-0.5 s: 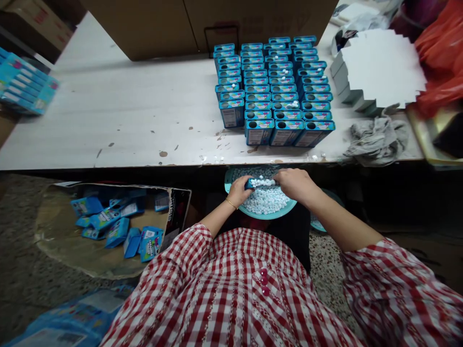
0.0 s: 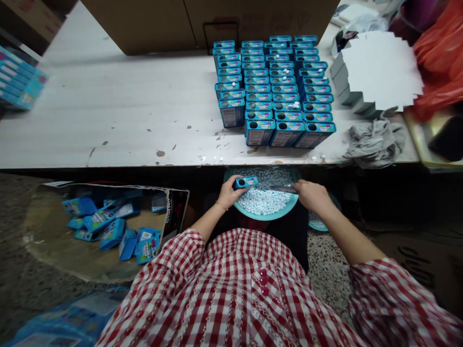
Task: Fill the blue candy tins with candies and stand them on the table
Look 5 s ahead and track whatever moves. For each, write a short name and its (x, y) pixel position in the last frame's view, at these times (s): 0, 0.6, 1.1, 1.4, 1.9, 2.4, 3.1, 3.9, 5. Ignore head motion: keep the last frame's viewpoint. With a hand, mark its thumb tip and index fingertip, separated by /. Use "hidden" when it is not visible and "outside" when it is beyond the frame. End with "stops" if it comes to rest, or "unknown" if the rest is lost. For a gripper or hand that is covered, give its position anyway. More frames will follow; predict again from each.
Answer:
blue candy tin: (246, 182) (232, 180) (252, 184) (249, 183) (231, 181) (246, 184) (251, 183) (232, 180) (239, 182)
narrow metal scoop: (280, 189) (263, 186) (264, 182) (270, 181) (260, 191) (271, 183) (269, 181) (262, 187) (265, 192)
left hand: (246, 189)/(243, 179) (233, 186)/(228, 177) (250, 190)/(250, 179) (248, 188)/(247, 178) (233, 186)/(226, 177) (246, 188)/(244, 178) (249, 189)/(250, 179) (234, 186)/(228, 177) (239, 189)/(236, 180)
right hand: (298, 191)/(290, 192) (274, 189)/(269, 187) (278, 184)/(274, 187) (289, 184)/(284, 187) (265, 191)/(261, 191) (283, 186)/(277, 184) (289, 183)/(283, 185) (274, 189)/(268, 187) (277, 194)/(271, 194)

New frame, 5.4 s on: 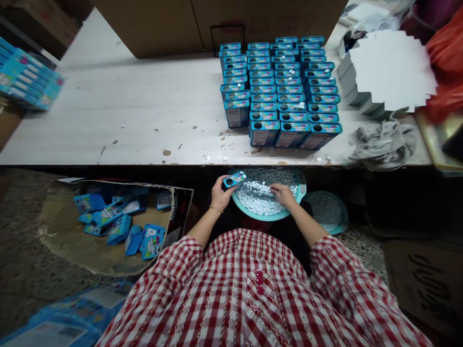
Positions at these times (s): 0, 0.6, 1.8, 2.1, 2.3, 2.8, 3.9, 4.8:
blue candy tin: (234, 180) (253, 185) (236, 154) (236, 122) stops
blue candy tin: (164, 200) (164, 200) (164, 200) (164, 200) (164, 200) (164, 201) (216, 215) (257, 186)
narrow metal scoop: (260, 188) (265, 183) (289, 191) (281, 199) (283, 190) (273, 188) (265, 191) (270, 186)
left hand: (236, 187)/(230, 178) (250, 190)/(252, 179) (235, 161)/(232, 147) (231, 131)/(215, 113) (171, 148)/(156, 140) (170, 197)/(165, 199) (219, 220)/(211, 211) (256, 193)/(257, 181)
right hand: (271, 190)/(267, 188) (278, 184)/(274, 186) (303, 193)/(298, 194) (296, 201)/(291, 200) (291, 198)/(290, 194) (278, 198)/(280, 194) (270, 193)/(266, 191) (287, 187)/(280, 188)

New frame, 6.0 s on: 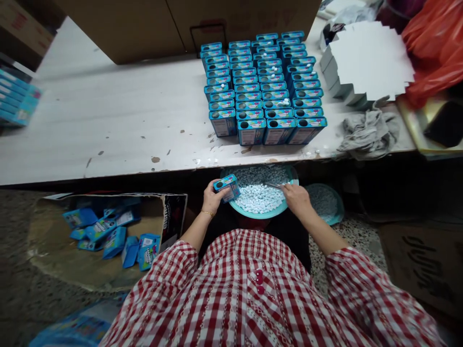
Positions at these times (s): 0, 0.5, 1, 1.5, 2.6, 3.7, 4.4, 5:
blue candy tin: (226, 188) (224, 188) (243, 185) (245, 184) (245, 185) (222, 183) (245, 184) (239, 185)
narrow metal scoop: (273, 186) (260, 189) (260, 184) (263, 181) (259, 183) (255, 186) (256, 182) (282, 184)
left hand: (229, 189)/(221, 181) (227, 190)/(219, 182) (244, 190)/(242, 180) (246, 190)/(243, 180) (244, 190)/(244, 180) (225, 188)/(218, 180) (245, 190)/(244, 180) (232, 192)/(238, 181)
right hand: (285, 192)/(280, 188) (265, 190)/(259, 188) (275, 184)/(266, 184) (284, 182)/(277, 183) (278, 184)/(268, 185) (267, 189)/(261, 187) (271, 182)/(268, 186) (297, 185)/(290, 184)

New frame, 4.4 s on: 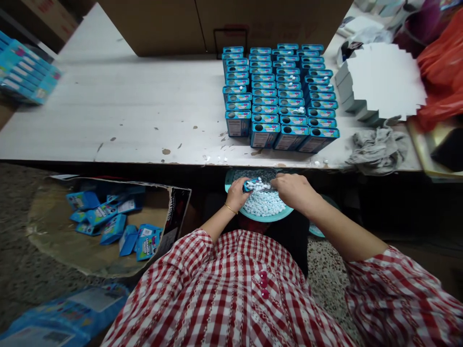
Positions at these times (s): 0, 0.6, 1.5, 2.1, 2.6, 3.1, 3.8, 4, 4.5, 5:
blue candy tin: (252, 185) (247, 186) (237, 134) stops
blue candy tin: (148, 241) (148, 241) (148, 241) (148, 241) (144, 246) (109, 223) (228, 234) (224, 229) (228, 202) (248, 186)
narrow metal scoop: (264, 184) (288, 189) (283, 196) (273, 199) (270, 200) (271, 197) (273, 192) (268, 190) (262, 192) (270, 181)
left hand: (250, 192)/(250, 181) (238, 192)/(246, 182) (238, 141)/(229, 124) (153, 212)/(145, 211) (156, 255)/(165, 231) (131, 226)/(130, 212) (231, 249)/(232, 224) (224, 239)/(225, 223) (225, 198)/(226, 193) (249, 192)/(249, 179)
right hand: (280, 186)/(275, 189) (303, 192)/(296, 190) (297, 200)/(290, 199) (283, 203)/(280, 202) (278, 205)/(279, 201) unknown

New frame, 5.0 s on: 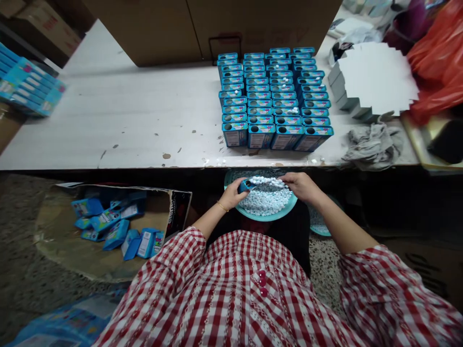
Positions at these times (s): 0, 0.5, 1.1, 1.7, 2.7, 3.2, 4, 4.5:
blue candy tin: (247, 186) (255, 183) (237, 184) (245, 182) (233, 183) (245, 182) (234, 182) (230, 178)
narrow metal scoop: (268, 180) (266, 178) (261, 190) (266, 183) (261, 191) (265, 182) (272, 193) (260, 187)
left hand: (248, 192)/(248, 180) (252, 192)/(255, 179) (235, 188)/(235, 182) (245, 191)/(245, 180) (232, 187)/(230, 181) (245, 191)/(244, 179) (238, 190)/(234, 181) (231, 188)/(227, 178)
right hand: (284, 183)/(275, 182) (280, 178)/(275, 181) (266, 193)/(261, 192) (282, 184)/(272, 184) (264, 192)/(260, 191) (280, 184)/(271, 184) (283, 194)/(276, 194) (271, 191)/(265, 189)

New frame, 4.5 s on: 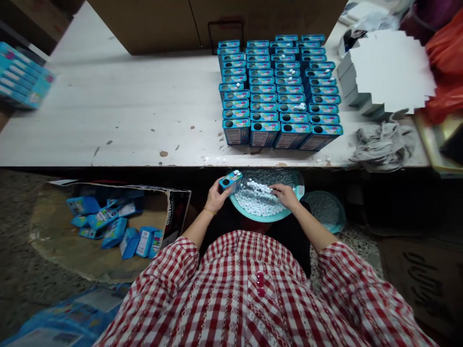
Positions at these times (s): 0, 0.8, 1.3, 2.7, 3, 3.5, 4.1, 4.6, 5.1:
blue candy tin: (231, 181) (250, 184) (248, 183) (250, 185) (248, 185) (243, 185) (230, 153) (240, 140) (248, 137)
narrow metal scoop: (261, 187) (262, 183) (279, 189) (263, 187) (268, 186) (281, 192) (283, 197) (279, 200) (271, 194)
left hand: (232, 189)/(227, 178) (248, 193)/(250, 180) (240, 194)/(246, 180) (246, 195)/(248, 181) (244, 195)/(246, 181) (238, 196)/(238, 182) (233, 160)/(222, 148) (236, 144)/(224, 119) (146, 190)/(131, 187)
right hand: (273, 191)/(267, 189) (275, 183)/(273, 187) (299, 191)/(289, 189) (282, 190)/(276, 193) (289, 190)/(280, 190) (296, 195)/(289, 193) (297, 200)/(288, 199) (294, 202)/(285, 202) (280, 199)/(278, 197)

